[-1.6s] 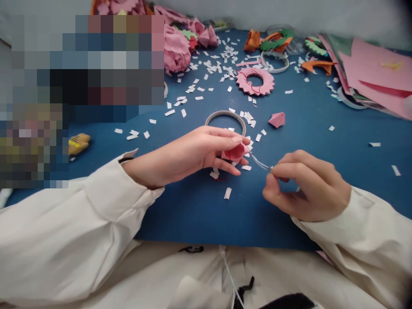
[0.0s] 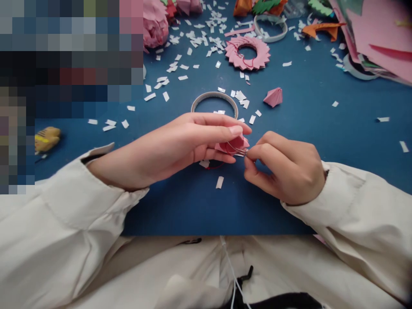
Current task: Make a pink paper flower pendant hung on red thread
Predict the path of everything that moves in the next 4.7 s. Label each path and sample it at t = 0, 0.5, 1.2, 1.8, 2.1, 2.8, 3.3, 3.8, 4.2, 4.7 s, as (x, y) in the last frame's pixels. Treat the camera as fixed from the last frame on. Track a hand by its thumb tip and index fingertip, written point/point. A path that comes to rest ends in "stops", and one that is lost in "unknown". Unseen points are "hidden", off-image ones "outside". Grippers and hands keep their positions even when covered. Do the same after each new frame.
pink origami flower bud: (233, 143) (234, 140) (233, 139) (236, 144) (226, 135) (228, 135) (228, 139) (232, 146) stops
thin twisted silver wire: (239, 151) (244, 147) (241, 156) (243, 157) (241, 158) (253, 144) (249, 145) (253, 149) (260, 155) (258, 158)
left hand: (243, 130)/(255, 133) (240, 126)/(252, 131) (240, 126)/(254, 128) (243, 130)/(257, 132) (236, 116)/(249, 121) (238, 112)/(248, 128) (240, 120)/(252, 129) (245, 132)/(257, 136) (245, 132)/(255, 136) (245, 132)/(252, 135)
right hand: (250, 157)/(250, 163) (251, 153)/(257, 163) (247, 165)/(253, 171) (245, 168)/(252, 173) (247, 174)/(250, 173) (258, 149)/(258, 148) (263, 155)/(251, 147) (261, 160)/(251, 158) (267, 169)/(257, 159) (264, 172)/(256, 162)

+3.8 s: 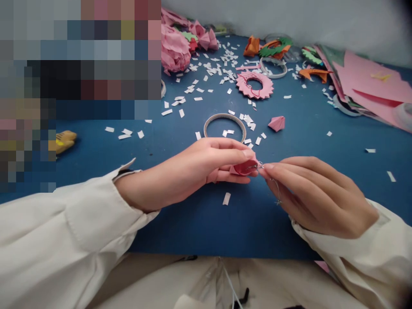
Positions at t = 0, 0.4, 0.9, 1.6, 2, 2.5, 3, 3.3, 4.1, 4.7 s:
pink origami flower bud: (245, 166) (245, 165) (245, 165) (244, 163) (238, 150) (260, 157) (250, 177) (251, 181) (250, 176) (255, 179)
thin twisted silver wire: (262, 169) (268, 175) (266, 178) (267, 183) (271, 166) (270, 163) (269, 159) stops
short red thread: hidden hidden hidden hidden hidden hidden (269, 172) (268, 171) (264, 187) (261, 197)
left hand: (258, 155)/(267, 159) (258, 155)/(265, 158) (258, 154)/(262, 157) (260, 152)/(260, 157) (251, 133)/(255, 145) (266, 132)/(285, 147) (261, 163)/(263, 175) (260, 166)/(267, 181) (262, 158)/(263, 175) (263, 164)/(266, 172)
right hand: (269, 180)/(261, 178) (274, 190)/(266, 179) (271, 191)/(265, 182) (268, 189)/(264, 184) (278, 156)/(275, 159) (253, 188)/(246, 190) (272, 180)/(275, 208) (257, 182)/(269, 209) (264, 193)/(266, 199) (263, 202)/(262, 199)

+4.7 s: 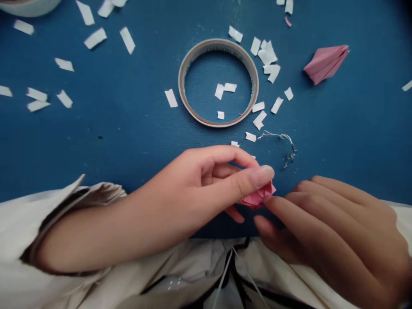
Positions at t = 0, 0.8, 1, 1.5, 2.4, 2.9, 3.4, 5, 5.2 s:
pink origami flower bud: (259, 194) (256, 191) (257, 197) (258, 198) (259, 177) (289, 165) (284, 172) (268, 173) (263, 169)
thin twisted silver wire: (286, 142) (348, 184) hidden (285, 141) stops
short red thread: (263, 201) (256, 194) (257, 201) (258, 203) (275, 177) hidden hidden hidden hidden
left hand: (279, 174)/(280, 181) (277, 162)/(274, 180) (278, 173)/(273, 190) (278, 177)/(271, 186) (271, 165)/(288, 168) (259, 185)/(293, 151) (266, 189)/(303, 170) (281, 159)/(294, 201) (266, 145)/(279, 195)

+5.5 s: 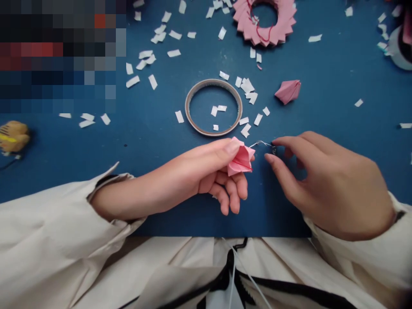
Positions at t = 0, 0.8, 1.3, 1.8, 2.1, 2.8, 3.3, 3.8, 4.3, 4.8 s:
thin twisted silver wire: (267, 145) (266, 153) (270, 140) (264, 154) (262, 149) (252, 170) (261, 158) (248, 168) (247, 164) (249, 163)
left hand: (242, 140)/(260, 161) (240, 145)/(256, 149) (237, 143)/(252, 154) (237, 138)/(256, 148) (237, 138)/(256, 150) (239, 141)/(255, 153) (240, 144)/(255, 155) (239, 142)/(252, 155) (240, 144)/(257, 151) (236, 143)/(258, 154)
right hand: (275, 156)/(279, 145) (287, 170)/(281, 136) (290, 142)/(284, 133) (284, 173)/(278, 149) (274, 180)/(269, 168) (268, 206)/(243, 190) (272, 200)/(260, 175) (272, 202)/(251, 180) (267, 198)/(251, 174) (267, 198)/(253, 178)

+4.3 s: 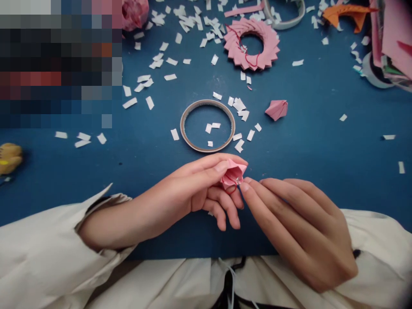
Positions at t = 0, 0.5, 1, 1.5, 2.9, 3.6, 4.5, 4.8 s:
pink origami flower bud: (232, 174) (232, 176) (232, 174) (232, 174) (230, 172) (233, 194) (233, 201) (234, 176)
thin twisted silver wire: (240, 181) (242, 180) (237, 191) (240, 184) (242, 179) (259, 180) (268, 181) (249, 181)
short red thread: (230, 187) (230, 184) (229, 185) (230, 186) (230, 176) hidden hidden hidden
left hand: (232, 162)/(249, 168) (228, 162)/(250, 171) (229, 160)/(248, 170) (231, 156)/(247, 170) (229, 155)/(246, 169) (230, 217)/(251, 207) (231, 221)/(255, 212) (234, 185)/(251, 165)
right hand: (261, 216)/(244, 191) (261, 216)/(246, 196) (274, 224)/(239, 210) (262, 221)/(243, 200) (253, 208)/(244, 194) (262, 209)/(251, 196) (261, 209)/(251, 195) (254, 189)/(253, 186)

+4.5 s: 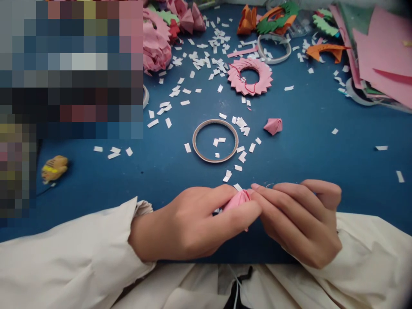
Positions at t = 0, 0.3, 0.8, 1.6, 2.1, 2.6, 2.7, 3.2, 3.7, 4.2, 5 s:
pink origami flower bud: (238, 203) (239, 181) (241, 182) (239, 181) (242, 182) (240, 178) (241, 177) (241, 178) (236, 173) (243, 182) (246, 197)
thin twisted silver wire: (267, 185) (251, 187) (252, 187) (249, 193) (252, 186) (252, 184) (254, 182) (253, 182) (252, 192) (254, 184) (252, 186)
left hand: (237, 220)/(257, 212) (239, 188)/(252, 173) (236, 177)/(255, 177) (237, 178)/(252, 174) (237, 180)/(254, 177) (233, 172)/(252, 170) (233, 173)/(253, 170) (233, 175)/(252, 173) (231, 168)/(251, 171) (236, 176)/(255, 174) (234, 219)/(266, 207)
right hand: (263, 210)/(254, 198) (257, 194)/(255, 190) (259, 195)/(258, 194) (257, 206)/(257, 202) (254, 190)/(256, 194) (257, 190)/(259, 194) (257, 188)/(259, 192) (255, 187)/(255, 191) (258, 201)/(261, 203) (255, 193)/(258, 193) (261, 189)/(244, 178)

